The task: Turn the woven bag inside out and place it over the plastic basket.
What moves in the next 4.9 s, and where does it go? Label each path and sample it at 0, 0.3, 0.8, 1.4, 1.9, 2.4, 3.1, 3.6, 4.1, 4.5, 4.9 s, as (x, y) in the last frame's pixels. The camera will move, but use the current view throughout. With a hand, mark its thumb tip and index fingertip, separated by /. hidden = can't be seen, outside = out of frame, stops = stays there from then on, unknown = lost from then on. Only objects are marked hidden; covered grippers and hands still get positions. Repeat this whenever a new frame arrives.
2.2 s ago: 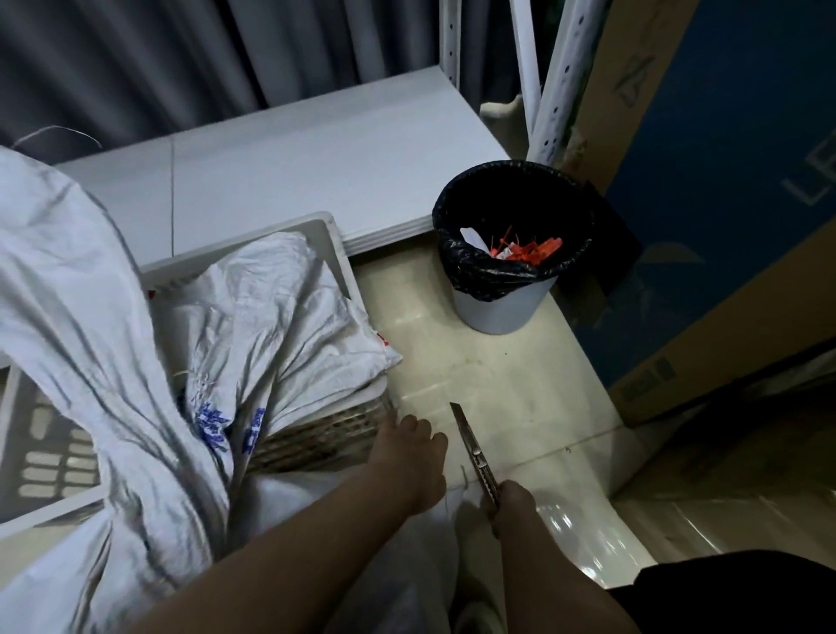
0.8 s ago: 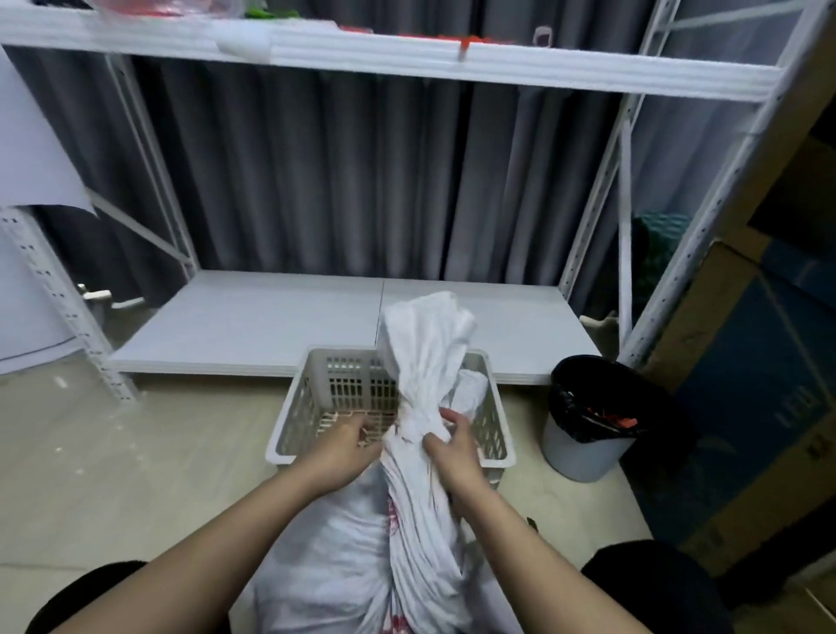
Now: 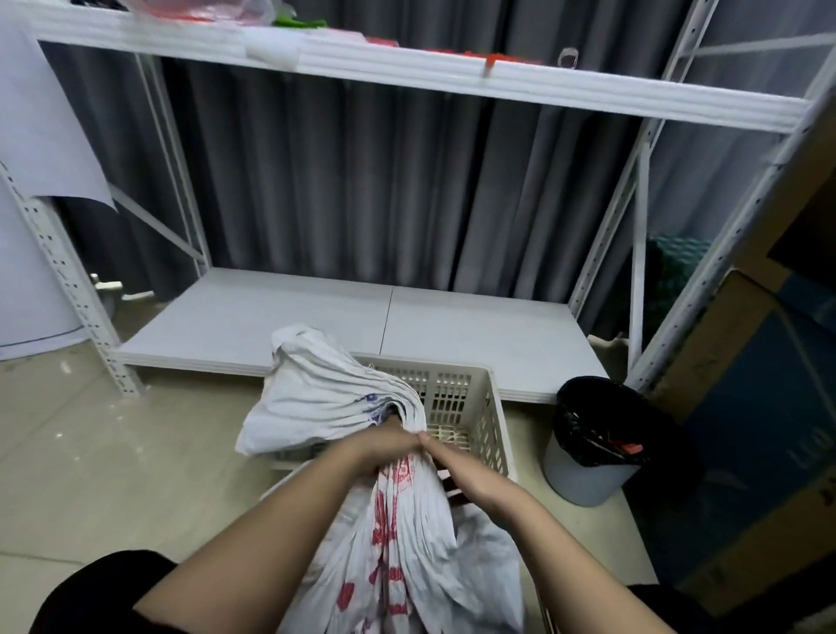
white woven bag with red print: (398, 510) (405, 507) (414, 497) (397, 518) (398, 514) (400, 534) (395, 525) (389, 549) (382, 539) (388, 527) (392, 519)
left hand: (435, 435)/(421, 446) (395, 407)/(402, 406) (345, 432)/(351, 454) (324, 434)/(332, 440) (252, 390)/(258, 411) (342, 478)/(309, 430) (276, 386)/(265, 398) (394, 603)/(364, 538) (403, 467)/(387, 477) (388, 371)/(393, 380) unknown
right hand: (419, 433)/(408, 452) (433, 439)/(423, 447) (512, 397)/(506, 400) (444, 444)/(461, 448) (560, 419)/(561, 420) (524, 414)/(522, 425) (530, 412)/(580, 422) (509, 430)/(524, 424) (435, 571)/(439, 561) (380, 613)/(436, 531) (380, 558)/(397, 559)

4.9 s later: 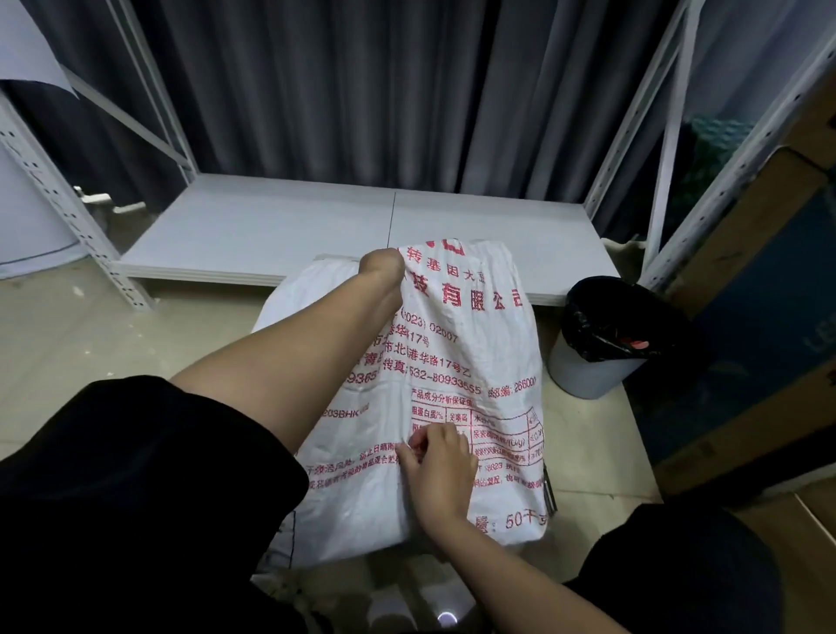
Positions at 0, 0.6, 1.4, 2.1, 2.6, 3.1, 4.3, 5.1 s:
white woven bag with red print: (408, 405) (392, 379) (423, 332) (416, 279) (407, 246) (426, 268) (457, 136) (421, 250)
right hand: (397, 437)/(413, 438) (423, 294)/(432, 305) (441, 408)/(456, 372) (493, 241)/(494, 218) (525, 30)/(527, 24) (539, 248)/(532, 184) outside (538, 166)/(557, 106)

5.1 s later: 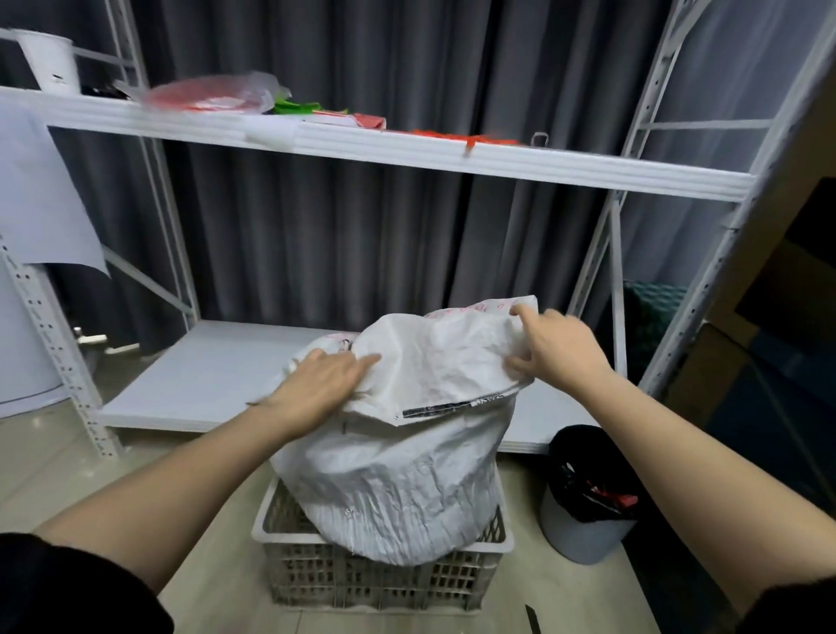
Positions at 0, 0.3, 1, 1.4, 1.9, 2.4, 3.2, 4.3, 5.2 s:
white woven bag with red print: (405, 431) (402, 433) (415, 422) (412, 415) (430, 432) (417, 408) (412, 354) (412, 432) (414, 403)
left hand: (346, 378)/(374, 351) (355, 400)/(364, 411) (376, 397)/(353, 309) (378, 343)/(375, 328) (374, 434)/(381, 342) (352, 341)/(349, 332) (324, 246)/(325, 228) (364, 432)/(368, 333) (335, 317)/(334, 309)
right hand: (504, 358)/(514, 312) (501, 392)/(471, 308) (491, 293)/(481, 283) (490, 380)/(484, 311) (493, 377)/(497, 366) (470, 312)/(477, 307) (523, 223)/(523, 230) (474, 408)/(480, 401) (517, 327)/(515, 318)

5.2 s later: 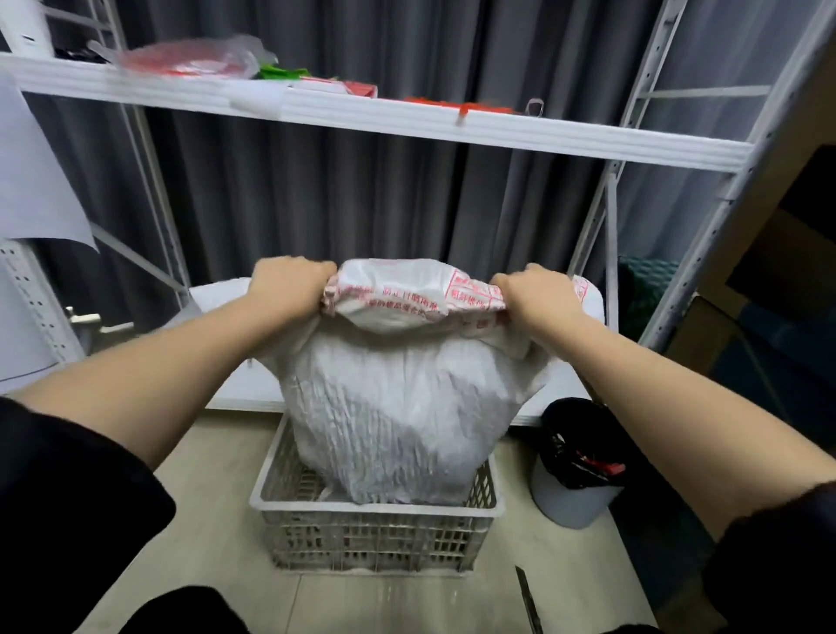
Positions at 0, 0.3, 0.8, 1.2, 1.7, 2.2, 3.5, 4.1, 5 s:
white woven bag with red print: (405, 373) (403, 362) (404, 372) (397, 391) (389, 375) (397, 317) (410, 406) (393, 388) (397, 324)
left hand: (325, 287)/(324, 280) (312, 269)/(314, 257) (365, 334)/(364, 284) (363, 370)/(356, 289) (327, 318)/(334, 302) (324, 204)/(338, 175) (355, 395)/(364, 338) (342, 313)/(352, 301) (302, 232)/(315, 196)
right hand: (508, 297)/(506, 288) (513, 289)/(501, 269) (520, 305)/(514, 283) (502, 383)/(487, 343) (462, 330)/(479, 310) (515, 223)/(516, 197) (476, 416)/(482, 387) (466, 338)/(468, 323) (506, 228)/(502, 207)

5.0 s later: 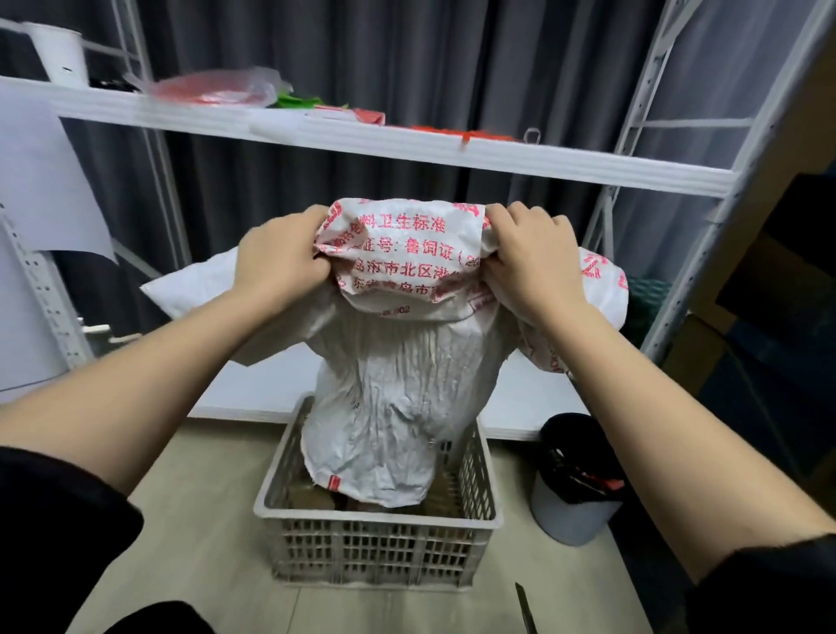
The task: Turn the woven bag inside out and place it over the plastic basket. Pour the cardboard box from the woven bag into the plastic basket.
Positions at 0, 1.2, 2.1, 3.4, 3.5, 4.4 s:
white woven bag with red print: (402, 333) (420, 387) (399, 316) (382, 315) (384, 309) (345, 274)
left hand: (317, 248)/(330, 216) (386, 311)/(386, 292) (347, 204)/(347, 183) (323, 212)/(321, 192) (335, 208)/(326, 181) (288, 174)/(296, 118)
right hand: (504, 246)/(500, 228) (441, 350)/(459, 314) (457, 236)/(470, 215) (454, 241)/(459, 209) (459, 230)/(467, 197) (416, 168)/(422, 97)

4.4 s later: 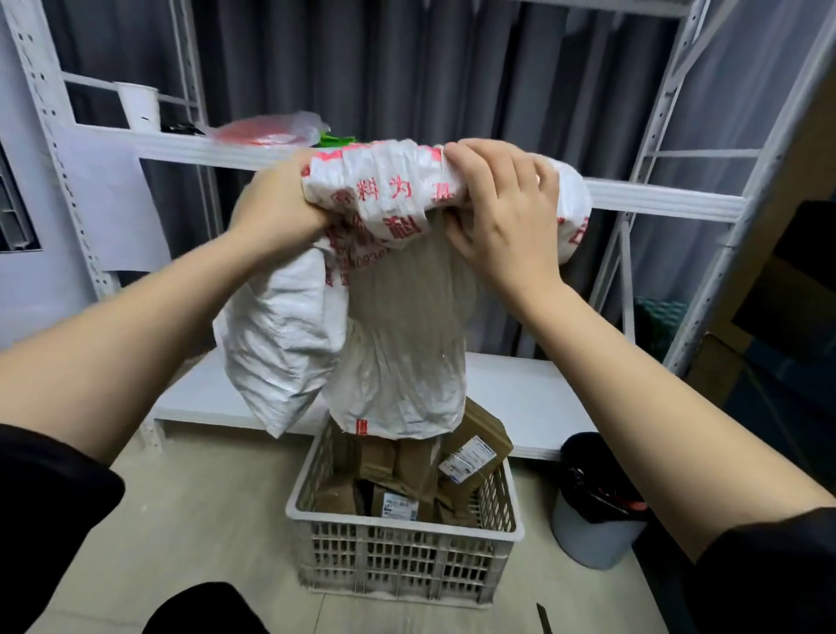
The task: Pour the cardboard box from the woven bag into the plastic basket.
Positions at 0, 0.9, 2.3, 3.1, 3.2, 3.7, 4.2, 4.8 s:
white woven bag with red print: (385, 288) (239, 272) (250, 378) (181, 382) (187, 381) (318, 346) (345, 340) (236, 354)
left hand: (343, 207)/(349, 163) (214, 174)/(205, 143) (155, 284)/(167, 294) (143, 265)/(151, 254) (147, 264)/(157, 257) (104, 333)/(91, 345) (169, 332)/(187, 352) (77, 246)/(131, 242)
right hand: (447, 201)/(452, 146) (368, 230)/(361, 156) (274, 291)/(263, 268) (343, 305)/(335, 374) (323, 303)/(316, 342) (385, 233)/(383, 230) (423, 230)/(417, 229) (364, 299)/(395, 292)

